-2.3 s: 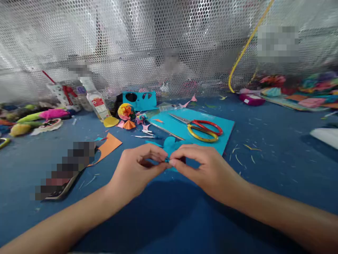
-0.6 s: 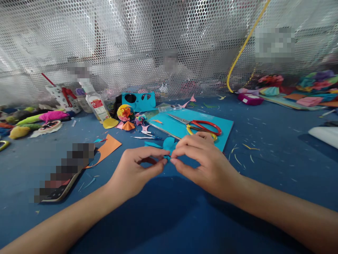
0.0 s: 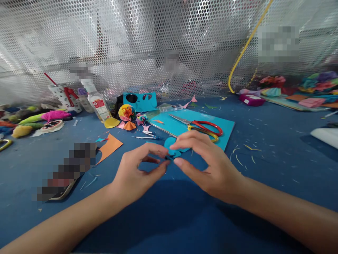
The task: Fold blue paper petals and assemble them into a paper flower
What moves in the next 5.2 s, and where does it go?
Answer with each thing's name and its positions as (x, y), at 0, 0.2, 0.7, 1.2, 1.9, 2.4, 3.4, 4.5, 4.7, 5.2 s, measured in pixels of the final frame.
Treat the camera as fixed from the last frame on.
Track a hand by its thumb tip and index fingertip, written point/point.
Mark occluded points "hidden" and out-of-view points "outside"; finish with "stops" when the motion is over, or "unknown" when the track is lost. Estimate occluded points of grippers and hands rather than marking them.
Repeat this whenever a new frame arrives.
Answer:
small pleated blue paper petal: (168, 157) (165, 156) (160, 150) (144, 146) (127, 141) stops
half-round blue paper petal: (155, 144) (155, 144) (155, 144) (155, 144) (152, 151) (171, 160) (156, 179) (155, 173) (156, 173) (159, 171)
left hand: (165, 162)/(167, 155) (161, 159)/(166, 150) (155, 150)/(162, 144) (131, 137)/(136, 133) (151, 151)/(159, 147) (159, 157)/(170, 161) (162, 166)/(162, 164) (158, 170)/(160, 175) (157, 170)/(160, 174) (155, 173)/(162, 173)
right hand: (179, 158)/(173, 151) (186, 155)/(173, 141) (175, 155)/(170, 152) (179, 142)/(175, 139) (178, 143)/(173, 141) (170, 153)/(167, 144) (162, 172)/(159, 170) (165, 168)/(163, 173) (168, 170)/(165, 174) (172, 166)/(170, 171)

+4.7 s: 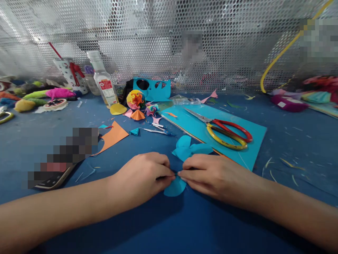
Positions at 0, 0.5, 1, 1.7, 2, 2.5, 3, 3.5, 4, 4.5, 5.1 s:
half-round blue paper petal: (175, 186) (180, 184) (182, 184) (178, 191) (175, 175) (184, 184) (189, 184) (194, 182) (194, 179) (195, 189) (198, 193)
left hand: (172, 176)/(175, 181) (169, 180)/(178, 182) (170, 180)/(173, 182) (174, 174)/(174, 178) (170, 159)/(171, 162) (180, 169)/(177, 168) (188, 170)/(189, 168) (188, 170)/(193, 172) (185, 166)/(188, 168) (188, 172)/(194, 170) (192, 182)/(194, 178)
right hand: (187, 179)/(181, 182) (192, 175)/(188, 181) (193, 176)/(188, 180) (183, 163)/(181, 162) (182, 164)/(180, 149) (188, 172)/(180, 161) (194, 168)/(192, 173) (196, 170)/(195, 176) (200, 166)/(200, 171) (196, 171)/(198, 178) (197, 177)/(201, 182)

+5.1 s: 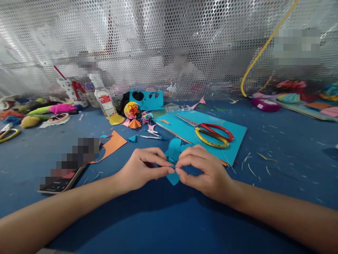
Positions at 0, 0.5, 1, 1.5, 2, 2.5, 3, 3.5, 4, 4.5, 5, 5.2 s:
left hand: (173, 172)/(175, 169) (172, 168)/(174, 164) (171, 166)/(174, 168) (171, 165)/(174, 166) (171, 165)/(173, 166) (172, 165)/(174, 164) (172, 170)/(178, 168) (173, 173)/(177, 170) (170, 171)/(176, 170) (173, 178)/(176, 174) (173, 177)/(173, 176) (171, 174)/(174, 173)
right hand: (177, 168)/(179, 171) (177, 167)/(179, 169) (177, 165)/(177, 168) (179, 162)/(180, 167) (180, 159)/(183, 164) (178, 163)/(181, 169) (178, 168)/(181, 172) (176, 172)/(179, 174) (177, 169)/(180, 173) (177, 170)/(179, 174) stops

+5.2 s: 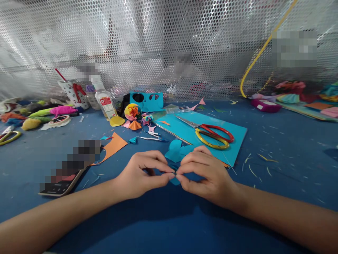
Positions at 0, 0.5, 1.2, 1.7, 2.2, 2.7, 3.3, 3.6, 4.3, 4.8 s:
left hand: (172, 176)/(175, 175) (172, 177)/(176, 174) (174, 179)/(174, 179) (173, 171)/(171, 171) (169, 172)/(171, 166) (171, 178)/(170, 171) (173, 176)/(172, 174) (174, 180)/(170, 172) (167, 178)/(167, 171) (166, 170)/(166, 171)
right hand: (179, 175)/(180, 178) (178, 175)/(178, 176) (178, 174)/(175, 178) (178, 172)/(176, 174) (176, 172)/(176, 177) (172, 174)/(173, 180) (174, 173)/(175, 176) (172, 173)/(173, 177) (175, 175)/(169, 169) (173, 175)/(167, 169)

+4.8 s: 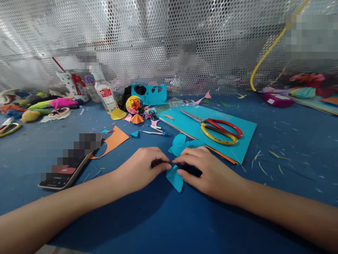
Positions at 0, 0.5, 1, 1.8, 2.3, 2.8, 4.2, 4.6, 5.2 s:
half-round blue paper petal: (175, 179) (174, 182) (173, 183) (173, 182) (175, 177) (181, 174) (171, 183) stops
left hand: (171, 166)/(171, 167) (170, 167)/(172, 168) (168, 174)/(168, 164) (169, 169)/(170, 167) (176, 162)/(176, 154) (183, 162)/(183, 162) (170, 170)/(174, 171) (171, 170)/(172, 173) (172, 172)/(172, 175)
right hand: (179, 171)/(172, 165) (178, 174)/(169, 170) (178, 174)/(167, 170) (177, 163)/(172, 163) (178, 163)/(180, 165) (187, 163)/(189, 168) (181, 170)/(175, 170) (178, 169)/(176, 170) (178, 170)/(175, 172)

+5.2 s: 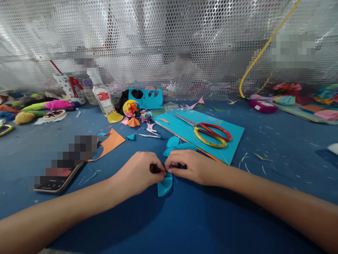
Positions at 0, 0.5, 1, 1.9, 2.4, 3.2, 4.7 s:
half-round blue paper petal: (165, 185) (165, 185) (165, 184) (175, 172) (178, 172) (179, 178) (178, 178)
left hand: (164, 173)/(165, 176) (164, 174)/(165, 178) (163, 175)/(163, 180) (173, 169)/(179, 171) (175, 175)/(181, 175) (177, 175)/(179, 177) (173, 175)/(177, 175)
right hand: (170, 171)/(168, 173) (171, 173)/(168, 175) (170, 172)/(167, 171) (179, 169)/(181, 172) (183, 173)/(182, 176) stops

